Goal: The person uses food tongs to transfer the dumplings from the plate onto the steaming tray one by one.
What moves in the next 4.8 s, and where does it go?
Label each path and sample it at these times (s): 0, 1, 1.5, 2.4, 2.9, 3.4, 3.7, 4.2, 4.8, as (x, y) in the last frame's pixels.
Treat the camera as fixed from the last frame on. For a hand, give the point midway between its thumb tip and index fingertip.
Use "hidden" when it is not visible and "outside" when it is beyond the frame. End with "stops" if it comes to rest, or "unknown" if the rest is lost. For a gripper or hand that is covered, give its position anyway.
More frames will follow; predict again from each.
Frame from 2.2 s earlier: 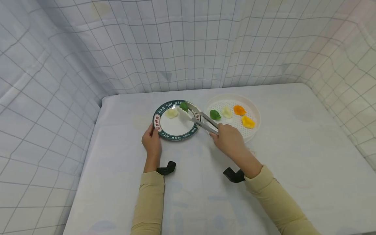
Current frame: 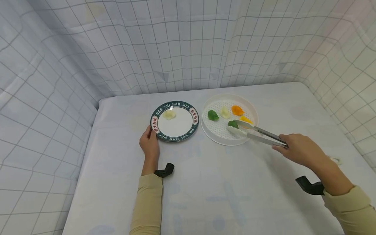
metal tongs with white tips: (258, 133) (250, 129) (215, 118) (191, 117) (190, 118) (190, 116) (201, 109) (228, 113) (248, 131)
pale white dumpling: (170, 115) (170, 115) (170, 115) (170, 115) (169, 114) (168, 109) (180, 98) (207, 96) (227, 111)
right hand: (272, 148) (264, 144) (226, 129) (199, 125) (197, 126) (199, 125) (209, 122) (234, 127) (252, 149)

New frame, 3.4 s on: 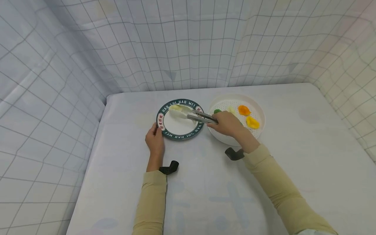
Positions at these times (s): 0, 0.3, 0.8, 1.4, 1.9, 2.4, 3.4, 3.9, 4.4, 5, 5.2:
metal tongs with white tips: (197, 116) (209, 109) (236, 114) (257, 134) (252, 140) (249, 141) (247, 140) (248, 140) (249, 140) (281, 108) (301, 102)
pale white dumpling: (175, 108) (187, 97) (215, 96) (234, 112) (230, 123) (228, 125) (228, 126) stops
right hand: (206, 125) (217, 123) (241, 129) (260, 151) (258, 159) (254, 160) (253, 156) (255, 154) (256, 155) (284, 133) (297, 126)

